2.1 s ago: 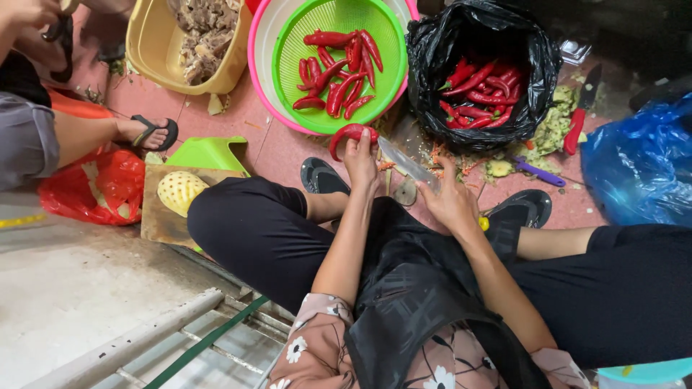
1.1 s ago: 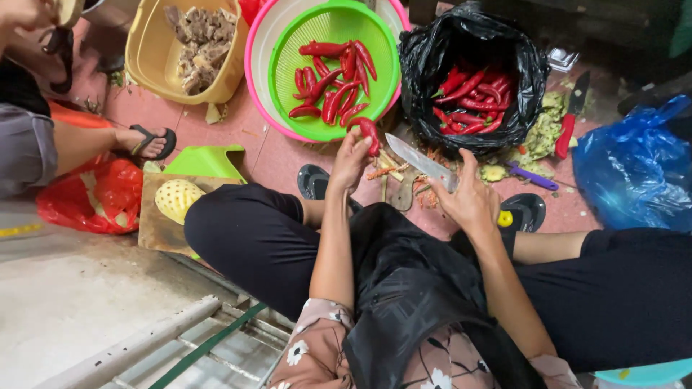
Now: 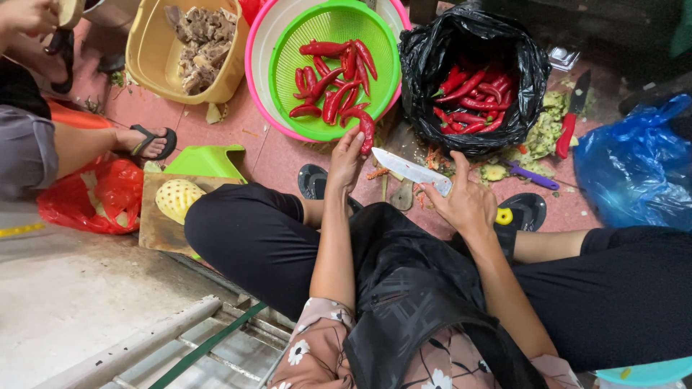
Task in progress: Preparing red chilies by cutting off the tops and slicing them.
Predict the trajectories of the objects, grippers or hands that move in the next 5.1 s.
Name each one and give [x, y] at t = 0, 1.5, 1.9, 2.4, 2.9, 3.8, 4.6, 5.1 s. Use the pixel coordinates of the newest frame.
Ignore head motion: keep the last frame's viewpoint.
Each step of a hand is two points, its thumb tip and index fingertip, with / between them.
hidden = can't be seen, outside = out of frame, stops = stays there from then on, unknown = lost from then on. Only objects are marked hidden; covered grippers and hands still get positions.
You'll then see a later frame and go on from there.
yellow-handled knife: [439, 182] [448, 179] [457, 174] [429, 181] [433, 179] [431, 173] [431, 174] [431, 167]
large curved red chili: [365, 124] [390, 157] [406, 193] [401, 148] [408, 138] [422, 151] [410, 162] [407, 158]
left hand: [363, 134]/[363, 123] [392, 156]/[391, 145] [403, 199]/[410, 188] [397, 152]/[386, 149] [414, 156]/[396, 135] [419, 161]/[422, 160] [392, 141]/[404, 153] [405, 157]/[404, 149]
right hand: [425, 186]/[455, 153] [436, 180]/[459, 163] [447, 173]/[471, 168] [441, 167]/[430, 203] [450, 164]/[438, 202] [441, 165]/[431, 161] [437, 168]/[426, 162] [434, 172]/[432, 155]

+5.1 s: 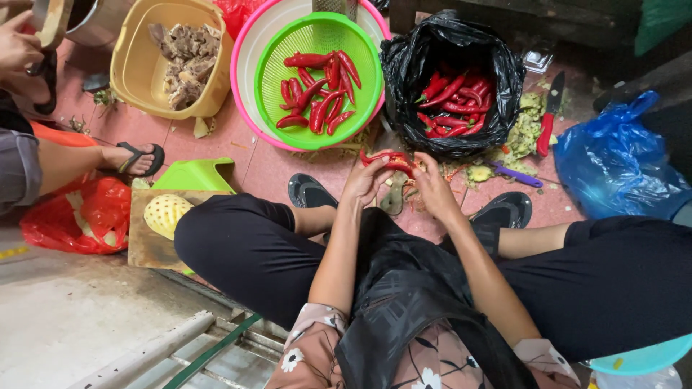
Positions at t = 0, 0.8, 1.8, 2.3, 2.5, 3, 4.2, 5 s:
yellow-handled knife: [412, 168] [404, 173] [430, 169] [425, 170] [418, 177] [445, 167] [499, 162] [445, 167]
large curved red chili: [389, 160] [402, 161] [399, 159] [322, 116] [302, 64] hidden hidden hidden
slim curved red chili: hidden hidden hidden hidden hidden hidden [433, 104] [403, 213]
left hand: [387, 159]/[386, 151] [375, 153]/[387, 157] [371, 159]/[385, 157] [289, 122]/[302, 111] [278, 38]/[297, 48] [326, 45]/[318, 35] [442, 106]/[427, 100] [416, 194]/[413, 182]
right hand: [415, 172]/[413, 156] [411, 180]/[410, 154] [441, 155]/[422, 169] [430, 169]/[430, 163] [413, 181]/[426, 169] [426, 178]/[426, 173] [477, 159]/[471, 158] [423, 180]/[424, 179]

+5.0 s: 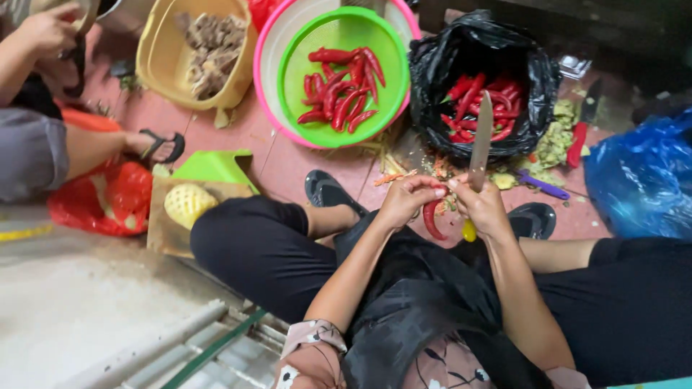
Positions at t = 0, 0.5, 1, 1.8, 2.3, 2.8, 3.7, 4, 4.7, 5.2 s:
yellow-handled knife: [477, 171] [449, 186] [432, 178] [436, 175] [458, 182] [446, 181] [448, 183] [469, 171] [436, 196] [436, 202]
slim curved red chili: [429, 214] [410, 197] [415, 199] [423, 198] [413, 193] [419, 181] [425, 186] [423, 170] [362, 153] [358, 155]
left hand: [445, 196]/[441, 184] [419, 177]/[414, 167] [423, 177]/[418, 170] [433, 186]/[429, 178] [426, 183]/[422, 172] [432, 186]/[427, 174] [425, 185]/[424, 182] [435, 191]/[436, 192] [371, 150]/[373, 157] [368, 150]/[369, 162]
right hand: [452, 183]/[453, 181] [446, 186]/[461, 156] [436, 192]/[430, 167] [438, 193]/[436, 175] [449, 191]/[454, 177] [436, 198]/[436, 191] [431, 193]/[433, 188] [445, 175]/[449, 176] [428, 203]/[449, 175] [423, 206]/[447, 178]

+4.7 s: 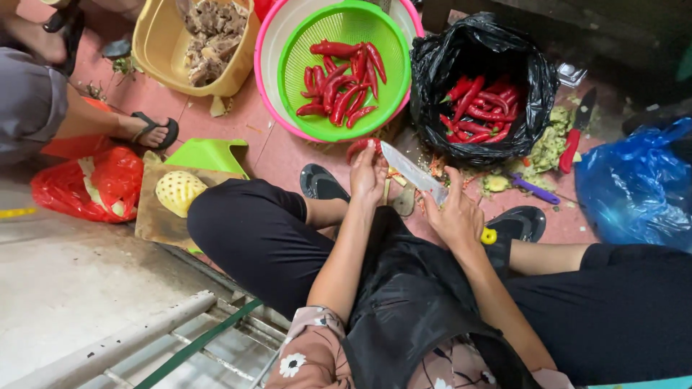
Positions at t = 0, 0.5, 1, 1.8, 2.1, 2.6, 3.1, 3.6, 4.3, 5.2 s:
yellow-handled knife: [435, 189] [435, 195] [441, 194] [458, 186] [453, 187] [450, 191] [449, 190] [452, 190] [463, 176] [435, 178]
slim curved red chili: [361, 145] [357, 147] [364, 140] [382, 144] [380, 140] [394, 154] [392, 160] [388, 160] [420, 166] [422, 160]
left hand: [371, 142]/[372, 150] [368, 142]/[368, 154] [380, 148]/[377, 151] [386, 150]/[386, 147] [378, 144]/[382, 139] [394, 163]/[396, 160] [391, 153]/[387, 147] [392, 160]/[390, 147] [416, 185]/[419, 169] [424, 164]/[420, 154]
right hand: [427, 196]/[449, 169] [422, 199]/[446, 172] [430, 198]/[452, 171] [446, 189]/[472, 160] [438, 192]/[464, 160] [438, 192]/[458, 170] [439, 191]/[458, 170] [438, 192]/[460, 168] [465, 171]/[479, 175] [445, 171]/[435, 163]

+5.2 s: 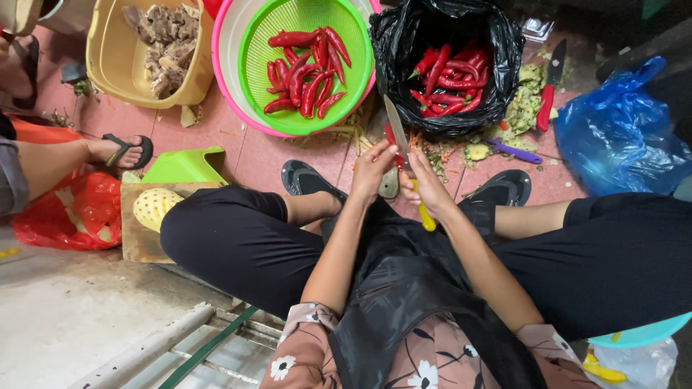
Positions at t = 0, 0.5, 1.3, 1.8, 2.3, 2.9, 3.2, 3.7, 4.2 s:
yellow-handled knife: [407, 162] [405, 154] [408, 173] [409, 154] [392, 155] [409, 157] [401, 152] [399, 156] [395, 152]
slim curved red chili: [393, 146] [407, 131] [393, 166] [394, 149] stops
left hand: [394, 149]/[390, 140] [403, 157]/[399, 149] [390, 153]/[389, 150] [390, 149]/[388, 143] [388, 152]/[386, 147] [392, 149]/[389, 139] [392, 150]/[393, 141] [373, 137]/[384, 141] [373, 140]/[375, 146]
right hand: [414, 154]/[404, 147] [414, 157]/[405, 155] [412, 156]/[404, 168] [415, 149]/[408, 142] [408, 164]/[395, 144] [416, 145]/[416, 183] [404, 161]/[401, 141] [402, 162]/[398, 141] [398, 162]/[395, 140]

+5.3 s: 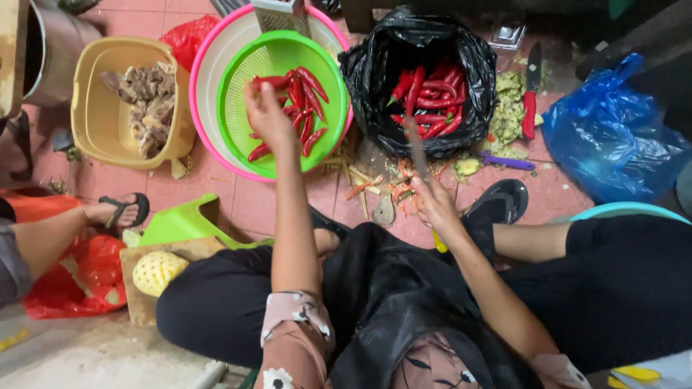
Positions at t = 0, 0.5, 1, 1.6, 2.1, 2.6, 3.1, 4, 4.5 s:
yellow-handled knife: [424, 182] [499, 169] [498, 162] [524, 137] [415, 148] [419, 168] [429, 158] [400, 184] [398, 186]
straight red chili: hidden hidden [431, 123] [409, 104] [397, 195] [393, 189] [365, 179] [312, 147] [313, 149]
left hand: [268, 81]/[248, 77] [430, 103]/[429, 100] [452, 96]/[441, 101] [397, 94]/[393, 93] [402, 177]/[399, 163] [397, 192]/[396, 183] [366, 176]/[359, 161] [310, 153]/[312, 149] [310, 152]/[313, 154]
right hand: [419, 180]/[413, 177] [478, 166]/[477, 162] [484, 160]/[475, 155] [509, 138]/[498, 131] [401, 171]/[408, 163] [403, 179]/[409, 188] [414, 173]/[411, 166] [389, 189]/[407, 154] [382, 194]/[403, 156]

